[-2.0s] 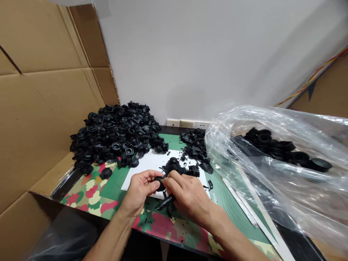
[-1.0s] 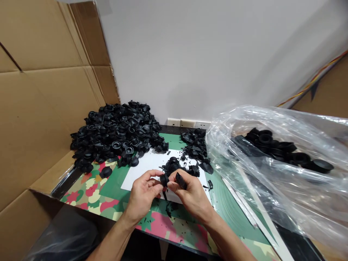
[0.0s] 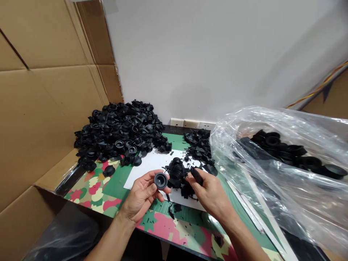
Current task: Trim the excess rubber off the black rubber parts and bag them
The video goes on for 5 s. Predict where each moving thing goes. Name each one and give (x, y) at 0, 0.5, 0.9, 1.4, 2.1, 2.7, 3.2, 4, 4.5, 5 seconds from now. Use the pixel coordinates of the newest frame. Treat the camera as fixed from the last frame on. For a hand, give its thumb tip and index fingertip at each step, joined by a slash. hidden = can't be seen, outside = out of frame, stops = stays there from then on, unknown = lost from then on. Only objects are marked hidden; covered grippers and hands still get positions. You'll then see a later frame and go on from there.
black ribbed rubber part: (160, 181) (159, 179) (159, 179) (158, 180) (163, 184) (162, 184) (161, 183) (159, 185) (161, 188) (161, 190)
black pen-shaped trimming tool: (196, 176) (198, 177) (193, 180) (183, 186) (185, 185) (186, 187) (185, 187) (213, 183) (199, 185) (200, 187)
left hand: (158, 185)/(163, 173) (157, 182)/(161, 172) (158, 182)/(160, 172) (158, 184)/(158, 175) (169, 192)/(165, 175) (165, 188)/(162, 177) (163, 184)/(160, 179) (161, 184)/(159, 184) (166, 188)/(164, 188) (166, 189)/(165, 189)
right hand: (189, 175)/(192, 185) (189, 173)/(197, 185) (182, 178)/(182, 184) (168, 188)/(172, 190) (166, 185)/(169, 189) (170, 184)/(172, 191) (168, 184)/(171, 194) (208, 182)/(189, 180) (181, 186)/(179, 183) (180, 185)/(179, 185)

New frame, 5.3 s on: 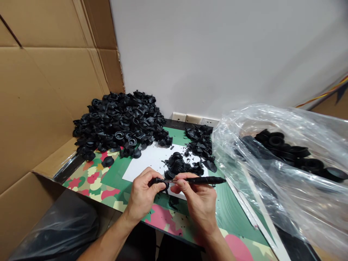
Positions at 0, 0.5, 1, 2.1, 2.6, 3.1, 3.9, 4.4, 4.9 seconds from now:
black ribbed rubber part: (159, 183) (160, 182) (160, 183) (161, 188) (164, 189) (163, 189) (166, 195) (163, 190) (160, 183)
black pen-shaped trimming tool: (199, 181) (201, 177) (199, 180) (214, 182) (198, 188) (198, 198) (193, 202) (206, 183) (201, 181)
left hand: (164, 182)/(162, 182) (165, 182)/(164, 182) (165, 182)/(164, 182) (166, 187)/(162, 187) (168, 189)/(164, 190) (170, 190)/(164, 190) (172, 195)/(168, 196) (168, 190)/(164, 189) (166, 185)/(162, 182)
right hand: (179, 178)/(177, 179) (193, 174)/(183, 179) (181, 178)/(178, 178) (192, 178)/(190, 177) (177, 186)/(176, 184) (175, 193)/(175, 188) (184, 185)/(180, 185) (185, 182)/(184, 181) (188, 183)/(183, 188)

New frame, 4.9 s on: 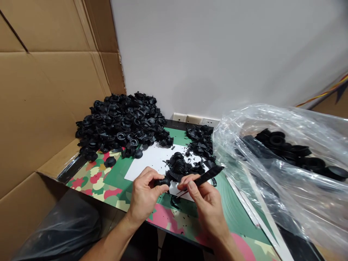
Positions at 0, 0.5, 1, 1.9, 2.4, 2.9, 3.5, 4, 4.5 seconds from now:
black ribbed rubber part: (162, 182) (160, 185) (162, 186) (159, 185) (160, 186) (160, 186) (159, 175) (171, 176) (167, 178)
black pen-shaped trimming tool: (202, 179) (202, 192) (196, 202) (168, 190) (170, 191) (174, 187) (202, 178) (191, 181) (194, 184)
left hand: (167, 184)/(164, 181) (169, 185)/(165, 185) (171, 188)/(168, 186) (162, 184)/(166, 186) (164, 185)/(165, 186) (170, 187)/(165, 188) (161, 171)/(157, 170) (164, 170)/(163, 169) (173, 186)/(167, 173)
right hand: (189, 181)/(185, 187) (180, 190)/(178, 186) (178, 188)/(176, 186) (174, 189)/(166, 185) (173, 185)/(172, 188) (174, 187)/(169, 187) (189, 174)/(187, 184) (176, 178)/(174, 183) (174, 183)/(173, 189)

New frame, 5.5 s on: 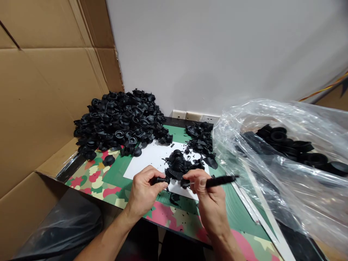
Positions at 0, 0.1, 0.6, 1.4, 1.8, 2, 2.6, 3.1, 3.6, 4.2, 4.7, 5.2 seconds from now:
black ribbed rubber part: (159, 181) (159, 181) (163, 183) (164, 186) (162, 183) (161, 183) (162, 184) (161, 185) (163, 185) (164, 175) stops
black pen-shaped trimming tool: (212, 182) (209, 179) (204, 181) (204, 193) (222, 174) (211, 178) (200, 181) (199, 179) (220, 177) (201, 177) (207, 175) (199, 175)
left hand: (166, 182)/(165, 179) (166, 182)/(165, 180) (170, 186)/(166, 184) (174, 192)/(171, 191) (168, 186)/(166, 181) (168, 186)/(166, 180) (170, 186)/(168, 182) (167, 185)/(168, 181) (168, 187)/(167, 184) (167, 179)/(164, 171) (169, 181)/(166, 171) (170, 181)/(167, 173)
right hand: (196, 177)/(184, 179) (195, 176)/(184, 182) (185, 180)/(183, 176) (182, 181)/(182, 181) (203, 170)/(199, 170) (193, 175)/(189, 176) (178, 183)/(177, 182) (178, 180)/(175, 181) (196, 172)/(195, 172) (180, 176)/(179, 175) (184, 173)/(183, 173) (178, 174)/(176, 173)

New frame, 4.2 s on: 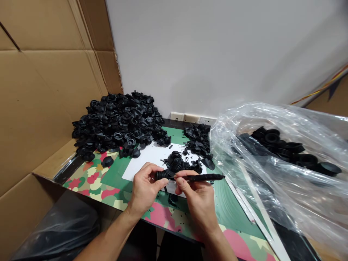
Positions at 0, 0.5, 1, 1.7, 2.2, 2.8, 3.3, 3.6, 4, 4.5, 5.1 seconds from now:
black ribbed rubber part: (163, 175) (163, 176) (162, 177) (165, 178) (160, 175) (160, 175) (159, 179) (157, 176) (157, 176) (159, 170) (166, 158)
black pen-shaped trimming tool: (199, 178) (204, 176) (197, 176) (199, 189) (200, 172) (195, 170) (210, 172) (197, 173) (193, 172) (205, 163) (181, 152)
left hand: (166, 179)/(163, 172) (168, 182)/(165, 172) (168, 182)/(166, 174) (171, 182)/(167, 178) (167, 179)/(164, 173) (168, 177)/(165, 172) (168, 182)/(162, 179) (166, 178)/(162, 176) (165, 176)/(162, 174) (164, 174)/(162, 168) (166, 163)/(168, 155)
right hand: (178, 177)/(177, 176) (182, 173)/(181, 173) (176, 174)/(175, 174) (181, 175)/(179, 177) (179, 171)/(178, 170) (174, 170)/(173, 171) (185, 167)/(185, 167) (175, 172)/(175, 173) (174, 172)/(173, 173) (181, 159)/(181, 161) (168, 155)/(170, 163)

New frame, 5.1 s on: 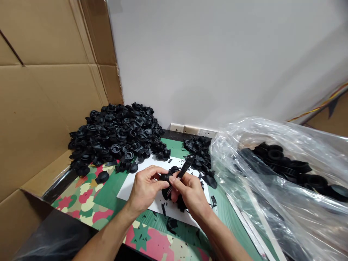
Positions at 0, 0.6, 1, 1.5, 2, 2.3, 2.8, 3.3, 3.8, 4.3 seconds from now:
black ribbed rubber part: (166, 178) (166, 176) (163, 177) (162, 177) (163, 183) (163, 181) (166, 178) (165, 176) (239, 171) outside
black pen-shaped trimming tool: (183, 171) (187, 177) (197, 176) (197, 177) (222, 180) (204, 175) (207, 172) (203, 169) (271, 170) outside
left hand: (166, 184)/(168, 174) (166, 175)/(164, 174) (167, 179)/(165, 175) (167, 180)/(165, 178) (168, 185)/(167, 183) (168, 184)/(166, 180) (167, 185)/(166, 175) (166, 184)/(164, 172) (184, 187)/(172, 165) (220, 178)/(206, 170)
right hand: (169, 175)/(171, 182) (173, 178)/(172, 177) (179, 175)/(178, 174) (178, 175)/(176, 174) (196, 172)/(196, 170) (185, 175)/(183, 173) (193, 171)/(187, 174) (193, 170)/(188, 169) (254, 185)/(234, 183) outside/(320, 196)

